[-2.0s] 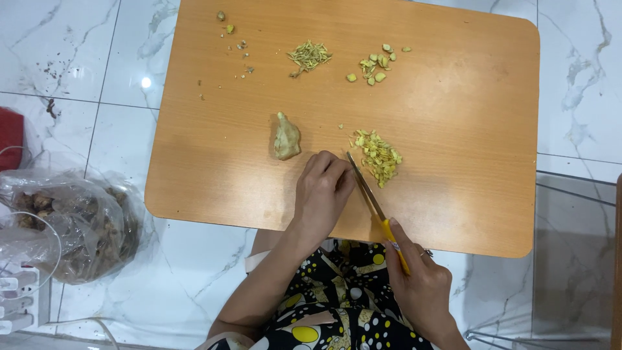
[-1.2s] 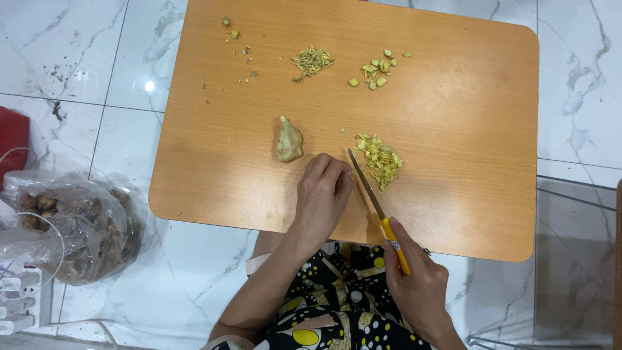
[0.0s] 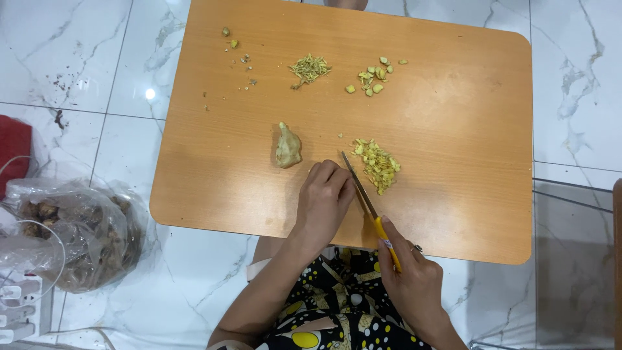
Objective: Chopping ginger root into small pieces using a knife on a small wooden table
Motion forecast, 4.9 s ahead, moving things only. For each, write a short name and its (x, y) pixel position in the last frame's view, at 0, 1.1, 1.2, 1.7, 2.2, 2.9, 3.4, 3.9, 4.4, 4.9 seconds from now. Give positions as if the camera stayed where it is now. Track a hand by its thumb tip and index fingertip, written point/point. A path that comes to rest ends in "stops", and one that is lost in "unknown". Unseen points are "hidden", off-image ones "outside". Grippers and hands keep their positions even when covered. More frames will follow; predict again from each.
yellow-handled knife: (373, 213) (386, 216) (384, 217) (372, 216) (371, 215) (373, 216) (382, 209) (377, 212) (379, 212) (386, 209)
small ginger slice: hidden hidden hidden hidden hidden (338, 158) (343, 169) (346, 169) stops
left hand: (349, 183)/(350, 181) (343, 164)/(346, 174) (335, 157)/(342, 164) (370, 63)/(365, 61) (370, 57)/(371, 62) (342, 160)/(342, 158) (339, 162)/(344, 160) (340, 175)/(345, 168) (344, 178)/(346, 173) (345, 177)/(345, 178)
right hand: (384, 245)/(389, 219) (394, 252)/(402, 226) (392, 253)/(400, 226) (383, 250)/(389, 223) (383, 249)/(388, 223) (384, 245)/(390, 221) (392, 238)/(401, 216) (386, 243)/(393, 220) (388, 243)/(395, 221) (393, 242)/(399, 218)

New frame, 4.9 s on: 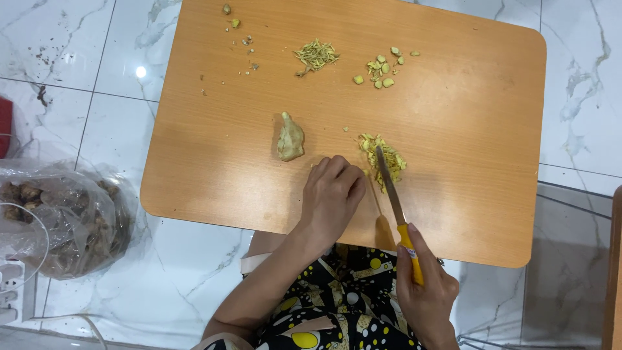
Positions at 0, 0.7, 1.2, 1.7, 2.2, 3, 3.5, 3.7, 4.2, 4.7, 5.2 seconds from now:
yellow-handled knife: (399, 216) (390, 220) (389, 221) (390, 223) (395, 218) (391, 225) (388, 221) (385, 216) (396, 218) (391, 222) (395, 223)
right hand: (405, 250)/(414, 226) (397, 254)/(404, 228) (397, 255)/(404, 229) (398, 257)/(405, 232) (401, 251)/(409, 228) (400, 260)/(406, 236) (395, 255)/(403, 231) (394, 251)/(400, 226) (403, 252)/(412, 227) (398, 255)/(406, 231) (401, 257)/(410, 232)

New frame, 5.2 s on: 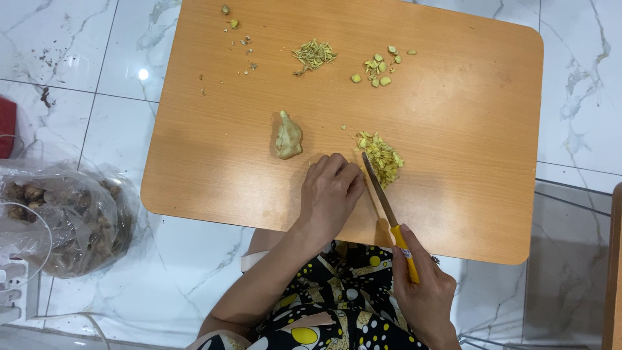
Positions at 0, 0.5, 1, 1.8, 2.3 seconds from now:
yellow-handled knife: (392, 219) (389, 219) (385, 216) (396, 212) (419, 193)
right hand: (398, 252)/(407, 227) (397, 253)/(405, 229) (395, 249)/(401, 225) (403, 247)/(412, 222) (425, 222)/(435, 214)

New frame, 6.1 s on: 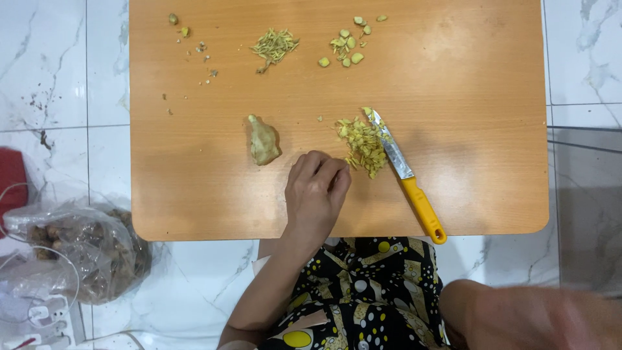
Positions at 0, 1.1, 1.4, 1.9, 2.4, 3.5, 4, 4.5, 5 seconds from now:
yellow-handled knife: (407, 178) (418, 167) (400, 179) (378, 190) (379, 191) (370, 189) (373, 194) (379, 199) (381, 194)
left hand: (344, 168)/(345, 172) (339, 167)/(339, 158) (336, 164)/(338, 160) (336, 163)/(336, 161) stops
right hand: (534, 337)/(563, 297) (450, 202)/(451, 198) (409, 215)/(428, 199) (399, 224)/(403, 205) (400, 224)/(404, 204) (393, 222)/(387, 194) (395, 227)/(391, 200) (400, 231)/(395, 205) (399, 225)/(398, 197)

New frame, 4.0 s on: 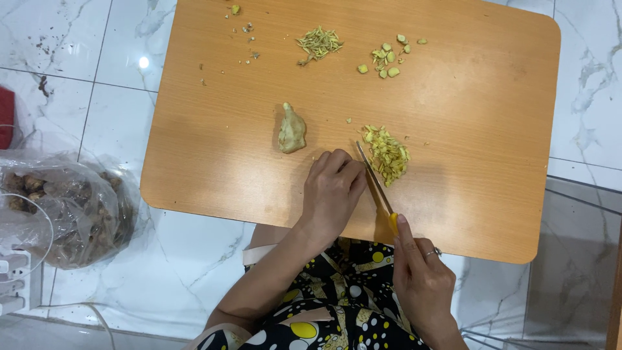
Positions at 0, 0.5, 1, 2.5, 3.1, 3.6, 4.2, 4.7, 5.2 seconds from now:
yellow-handled knife: (388, 207) (392, 213) (395, 209) (390, 214) (391, 214) (392, 219) (397, 215) (393, 217) (391, 217)

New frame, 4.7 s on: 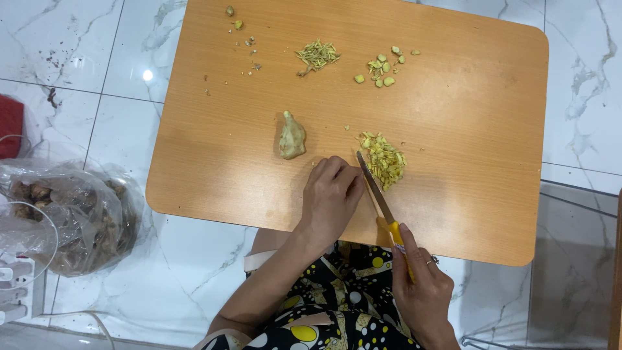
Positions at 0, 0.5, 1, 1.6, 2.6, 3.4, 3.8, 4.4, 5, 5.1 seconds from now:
left hand: (357, 178)/(359, 176) (357, 179)/(359, 177) (357, 178)/(361, 159) (357, 177)/(360, 159) (356, 175)/(360, 163) stops

